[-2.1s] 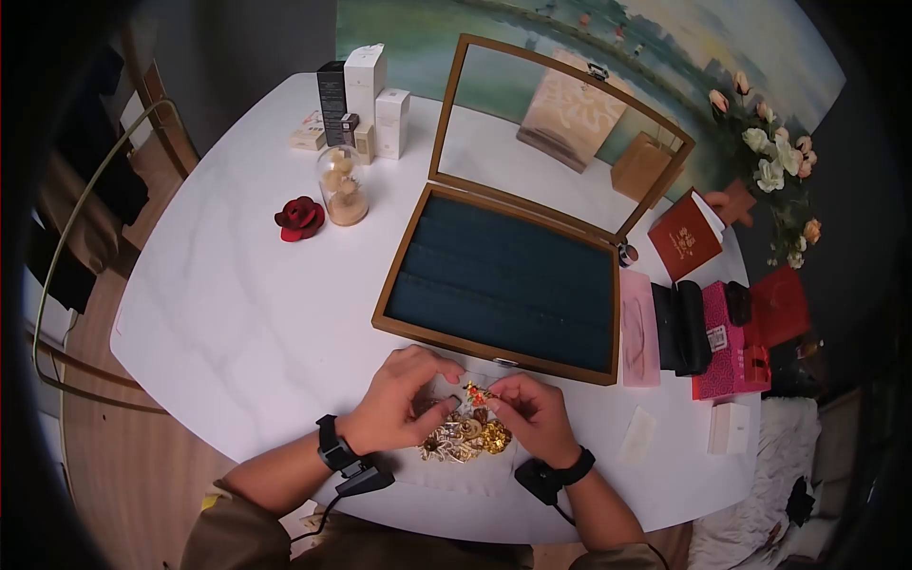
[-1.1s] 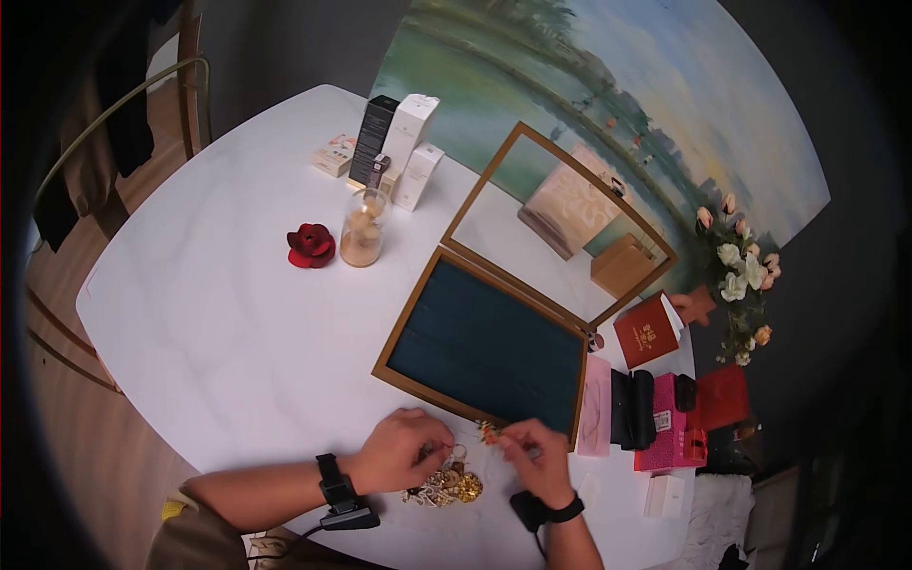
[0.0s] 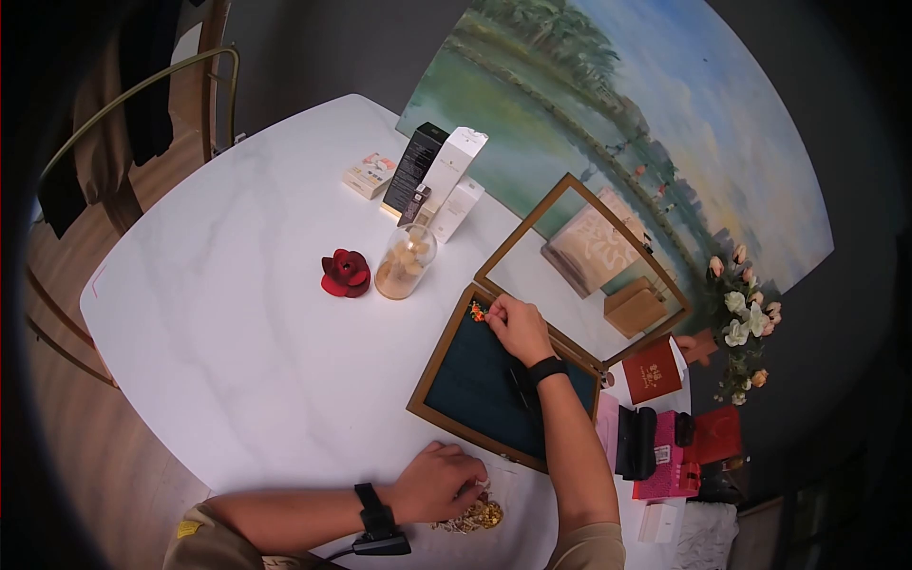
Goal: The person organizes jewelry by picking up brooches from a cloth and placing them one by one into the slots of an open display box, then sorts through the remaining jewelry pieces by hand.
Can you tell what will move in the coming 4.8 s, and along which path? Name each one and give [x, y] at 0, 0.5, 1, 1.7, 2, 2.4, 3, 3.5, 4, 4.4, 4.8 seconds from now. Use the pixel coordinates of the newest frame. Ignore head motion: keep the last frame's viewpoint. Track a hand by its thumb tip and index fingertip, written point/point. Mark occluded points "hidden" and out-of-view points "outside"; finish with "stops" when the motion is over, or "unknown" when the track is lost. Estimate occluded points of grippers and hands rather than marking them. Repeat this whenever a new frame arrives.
round gold brooch: [489, 514] [489, 514] [489, 514] [489, 514] [489, 514] [490, 515] [511, 494] [488, 505] [481, 495] [498, 490] [521, 345]
left hand: [476, 492]/[480, 481] [476, 492]/[480, 482] [459, 518]/[484, 489] [464, 490]/[488, 473] [476, 471]/[465, 474] [482, 479]/[453, 489] [471, 487]/[476, 476] [488, 515]/[492, 505] [492, 511]/[502, 491] [506, 505]/[519, 484] [522, 364]/[532, 338]
right hand: [491, 314]/[497, 313] [531, 312]/[521, 320] [511, 397]/[472, 414] [531, 493]/[528, 488] [503, 517]/[513, 502] [488, 524]/[507, 507] [518, 507]/[521, 492] [493, 517]/[499, 503] [488, 510]/[487, 500] [505, 505]/[501, 497] [516, 492]/[507, 487]

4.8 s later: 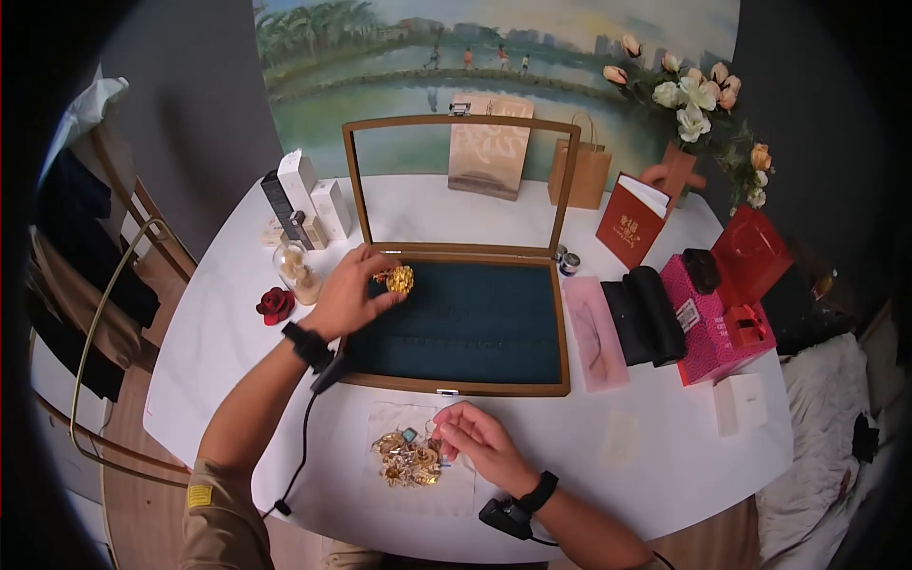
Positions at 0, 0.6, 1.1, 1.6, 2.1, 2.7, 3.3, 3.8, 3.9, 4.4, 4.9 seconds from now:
left hand: [398, 296]/[393, 267] [406, 282]/[407, 258] [408, 281]/[409, 264] [413, 271]/[409, 254] [365, 400]/[382, 394] [366, 452]/[382, 431] [377, 433]/[380, 417] [377, 481]/[392, 449] [379, 482]/[396, 453] [386, 484]/[393, 462] [393, 479]/[395, 460]
right hand: [444, 428]/[436, 424] [443, 427]/[432, 427] [442, 429]/[431, 428] [444, 426]/[435, 425] [452, 422]/[447, 420] [447, 436]/[445, 431] [445, 437]/[444, 432] [445, 437]/[442, 433] [443, 437]/[441, 434] [442, 439]/[441, 433] [431, 463]/[431, 453]

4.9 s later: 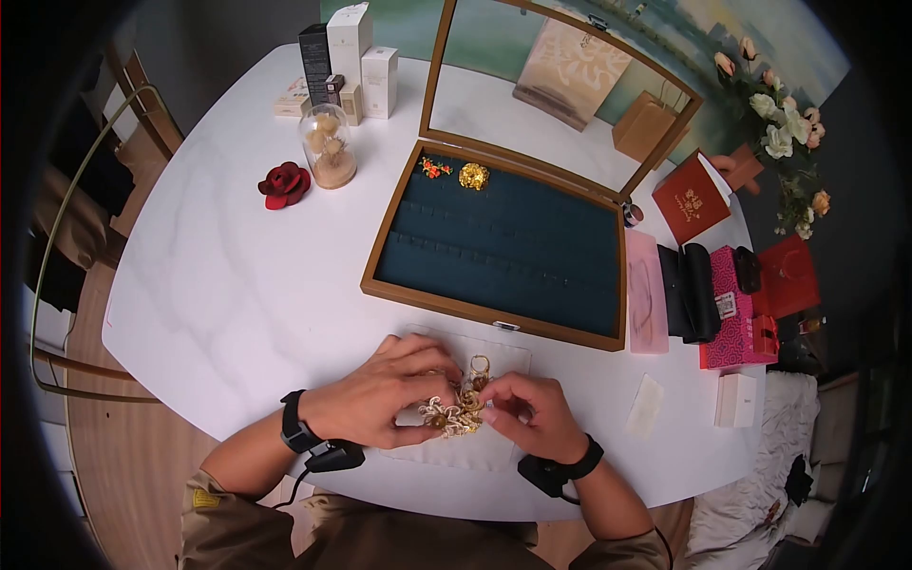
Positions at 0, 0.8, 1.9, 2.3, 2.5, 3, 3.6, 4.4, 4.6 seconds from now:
pearl flower brooch with amber center: [437, 413] [468, 403] [456, 375] [460, 370] [469, 358] [540, 228] [512, 176] [512, 183] [511, 184]
left hand: [436, 431]/[445, 409] [450, 411]/[449, 398] [443, 376]/[436, 380] [440, 373]/[436, 373] [425, 364]/[434, 359] [404, 363]/[433, 355] [427, 354]/[431, 343] [426, 357]/[432, 344] [411, 362]/[430, 346]
right hand: [484, 413]/[485, 400] [477, 414]/[479, 399] [452, 396]/[462, 373] [462, 380]/[467, 367] [477, 370]/[481, 355] [547, 241]/[555, 226] [517, 182]/[523, 170] [514, 192]/[521, 180] [516, 190]/[527, 177]

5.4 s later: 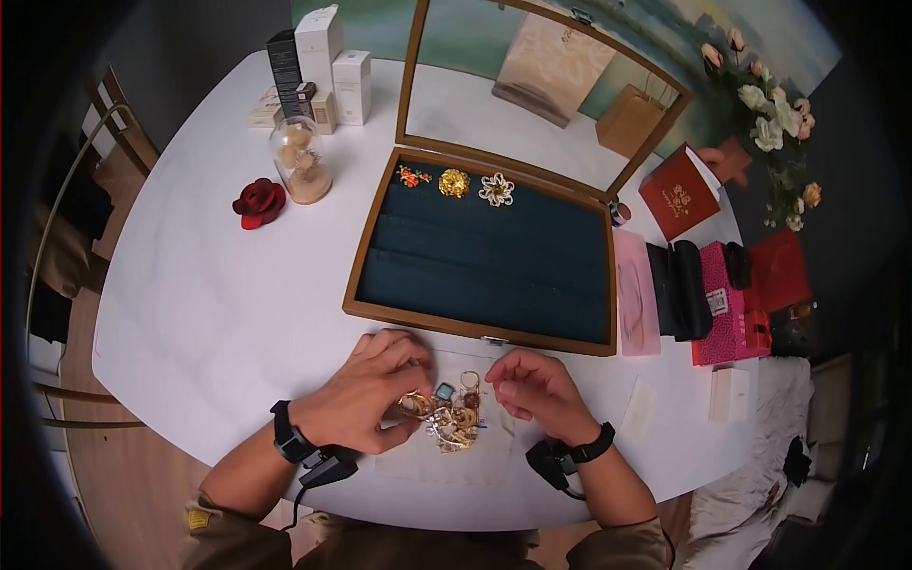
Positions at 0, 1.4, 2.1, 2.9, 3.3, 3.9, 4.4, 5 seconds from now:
turquoise pendant hoop earring: [472, 395] [472, 395] [475, 399] [468, 407] [468, 399] [466, 400] [470, 401] [485, 380]
left hand: [408, 425]/[427, 399] [425, 403]/[444, 383] [434, 407]/[445, 392] [460, 426]/[450, 407] [461, 420]/[456, 401] [460, 414]/[461, 390] [462, 416]/[459, 394] [421, 403]/[448, 382]
right hand: [500, 390]/[490, 382] [485, 403]/[481, 395] [483, 412]/[485, 399] [465, 423]/[474, 404] [474, 411]/[472, 392] [471, 413]/[467, 393] [469, 415]/[469, 394] [485, 395]/[489, 377]

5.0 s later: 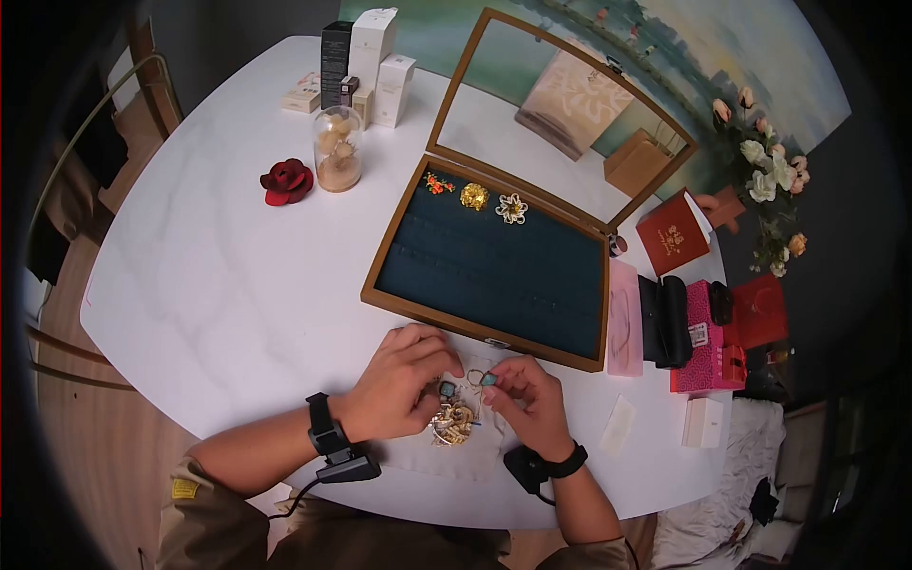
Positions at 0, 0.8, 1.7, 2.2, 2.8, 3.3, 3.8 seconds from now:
silver and white flower sprig brooch: [433, 414] [433, 414] [441, 412] [445, 411] [452, 395] [541, 310] [546, 224]
left hand: [426, 393]/[455, 375] [420, 374]/[447, 370] [425, 438]/[448, 413] [437, 429]/[453, 400] [458, 415]/[457, 381] [431, 379]/[444, 368] [426, 381]/[441, 382]
right hand: [486, 392]/[491, 376] [485, 402]/[489, 389] [481, 399]/[486, 388] [481, 409]/[484, 398] [474, 412]/[476, 405] [559, 325]/[557, 326] [565, 228]/[562, 230]

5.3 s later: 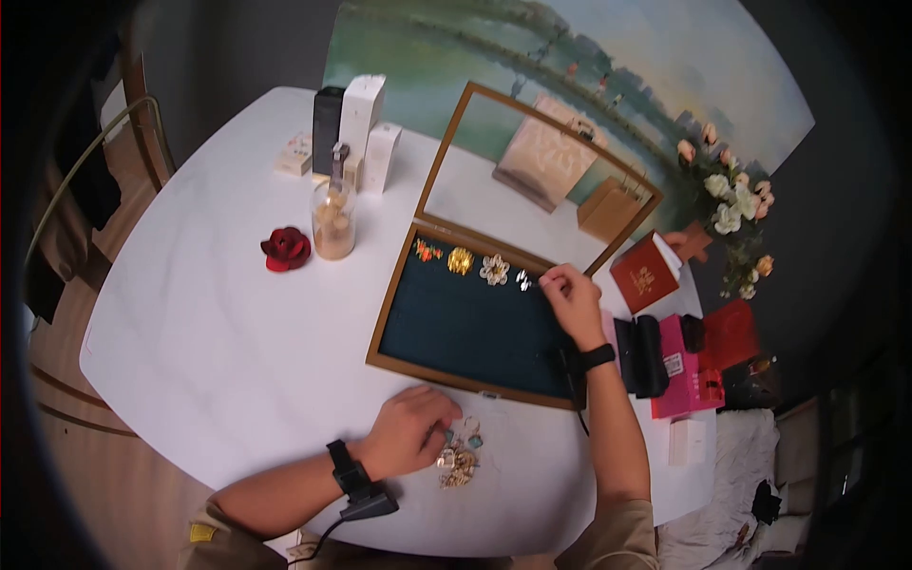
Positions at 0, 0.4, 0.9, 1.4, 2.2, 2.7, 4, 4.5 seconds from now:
small rectangular gold brooch: [447, 459] [447, 459] [447, 459] [447, 459] [461, 449] [470, 442] [563, 331] [556, 292]
left hand: [433, 426]/[451, 418] [426, 421]/[451, 411] [417, 425]/[439, 420] [423, 427]/[447, 423] [460, 486]/[472, 465] [465, 456]/[474, 436] [444, 436]/[462, 431] [447, 437]/[460, 430]
right hand: [544, 281]/[548, 281] [528, 407]/[520, 403] [498, 425]/[494, 421] [496, 427]/[494, 421] [496, 421]/[494, 418] [490, 440]/[487, 435] [575, 330]/[571, 331] [564, 286]/[564, 286]

